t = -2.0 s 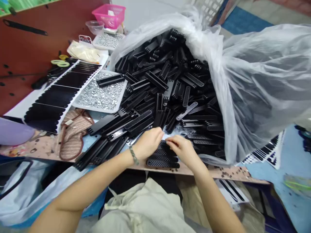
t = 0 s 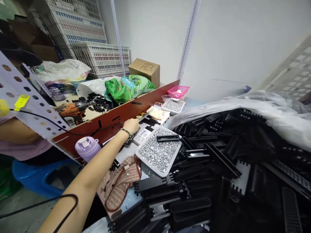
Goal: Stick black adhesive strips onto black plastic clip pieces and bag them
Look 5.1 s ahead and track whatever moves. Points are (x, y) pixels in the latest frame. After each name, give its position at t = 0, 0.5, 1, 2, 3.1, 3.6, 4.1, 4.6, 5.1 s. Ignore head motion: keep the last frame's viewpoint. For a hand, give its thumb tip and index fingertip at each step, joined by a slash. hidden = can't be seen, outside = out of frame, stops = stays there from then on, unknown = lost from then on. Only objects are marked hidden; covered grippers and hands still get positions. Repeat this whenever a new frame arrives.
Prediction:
sheet of black adhesive strips: (141, 120) (141, 115) (142, 139) (165, 176) stops
left hand: (140, 124)/(137, 123) (134, 119)/(131, 119) (153, 143)/(152, 134) outside outside outside outside outside outside

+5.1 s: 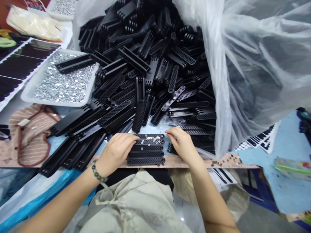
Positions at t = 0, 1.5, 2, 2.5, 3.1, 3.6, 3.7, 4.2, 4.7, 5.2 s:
left hand: (133, 142)/(138, 140) (126, 152)/(132, 145) (127, 150)/(131, 144) (129, 154)/(133, 144) (131, 157)/(132, 143) (138, 146)/(143, 144) (139, 144)/(143, 143) (146, 144)/(146, 144) (146, 144)/(148, 144) (139, 142)/(141, 143)
right hand: (168, 134)/(163, 134) (167, 146)/(161, 143) (166, 148)/(161, 143) (166, 144)/(161, 143) (168, 151)/(159, 144) (160, 143)/(155, 139) (157, 144)/(154, 144) (163, 142)/(160, 142) (165, 155)/(158, 150) (162, 141)/(159, 140)

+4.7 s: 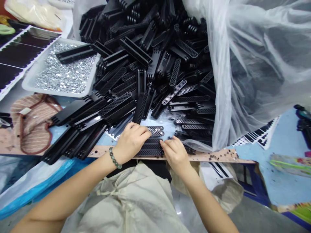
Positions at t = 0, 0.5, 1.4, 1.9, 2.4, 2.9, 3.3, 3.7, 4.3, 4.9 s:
left hand: (147, 135)/(149, 136) (140, 133)/(142, 134) (126, 150)/(131, 141) (125, 151)/(130, 142) (126, 153)/(131, 142) (140, 153)/(143, 137) (141, 154)/(142, 137) (140, 141)/(145, 140) (124, 150)/(131, 148) (122, 157)/(129, 149)
right hand: (165, 147)/(158, 142) (163, 134)/(160, 133) (165, 149)/(161, 148) (164, 152)/(160, 151) (161, 156)/(157, 151) (160, 156)/(158, 147) (162, 150)/(158, 147) stops

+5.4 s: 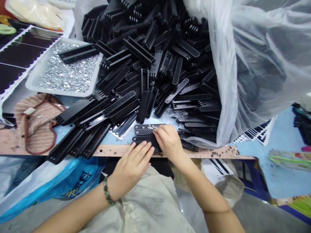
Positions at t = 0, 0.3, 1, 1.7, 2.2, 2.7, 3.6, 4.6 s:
left hand: (147, 161)/(154, 149) (155, 163)/(158, 147) (159, 137)/(160, 132) (133, 155)/(138, 154) (130, 161)/(138, 151) (131, 157)/(133, 151) (133, 153)/(135, 149) (138, 137)/(138, 126)
right hand: (157, 132)/(155, 133) (171, 150)/(167, 149) (171, 156)/(168, 150) (158, 154)/(154, 150) (156, 153)/(152, 150) (146, 155)/(143, 151) (140, 156)/(134, 153) (151, 125)/(148, 121)

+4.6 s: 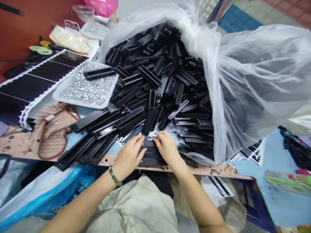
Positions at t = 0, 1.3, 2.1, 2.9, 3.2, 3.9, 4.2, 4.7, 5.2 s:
sheet of black adhesive strips: (36, 81) (36, 81) (25, 80) (70, 175) (77, 206) (133, 220) (132, 205) (135, 192) (140, 195)
black adhesive strip: hidden hidden hidden hidden hidden hidden (175, 169) (144, 163) (142, 164)
right hand: (156, 138)/(154, 134) (167, 142)/(162, 136) (167, 150)/(164, 142) (91, 165)/(91, 137) (101, 227)/(92, 212) (141, 193)/(134, 186) (177, 163)/(172, 157) (147, 166)/(143, 164) (147, 166)/(144, 164)

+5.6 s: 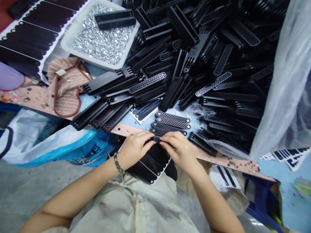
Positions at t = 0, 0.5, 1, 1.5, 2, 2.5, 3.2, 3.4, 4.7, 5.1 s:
black adhesive strip: (156, 139) (160, 140) (164, 142) (168, 140) (169, 142) (165, 142) (166, 142) (166, 142) hidden (166, 145)
left hand: (154, 141)/(157, 136) (155, 139)/(153, 138) (156, 140)/(156, 138) (155, 138)/(154, 136) (158, 154)/(164, 140) (155, 151)/(164, 140) (146, 150)/(162, 140) (144, 150)/(162, 140) unknown
right hand: (164, 142)/(159, 140) (162, 145)/(161, 138) (174, 144)/(173, 146) (183, 152)/(185, 148) (185, 150)/(186, 147) (186, 150)/(181, 147) (183, 146)/(182, 145) (182, 147)/(185, 145) unknown

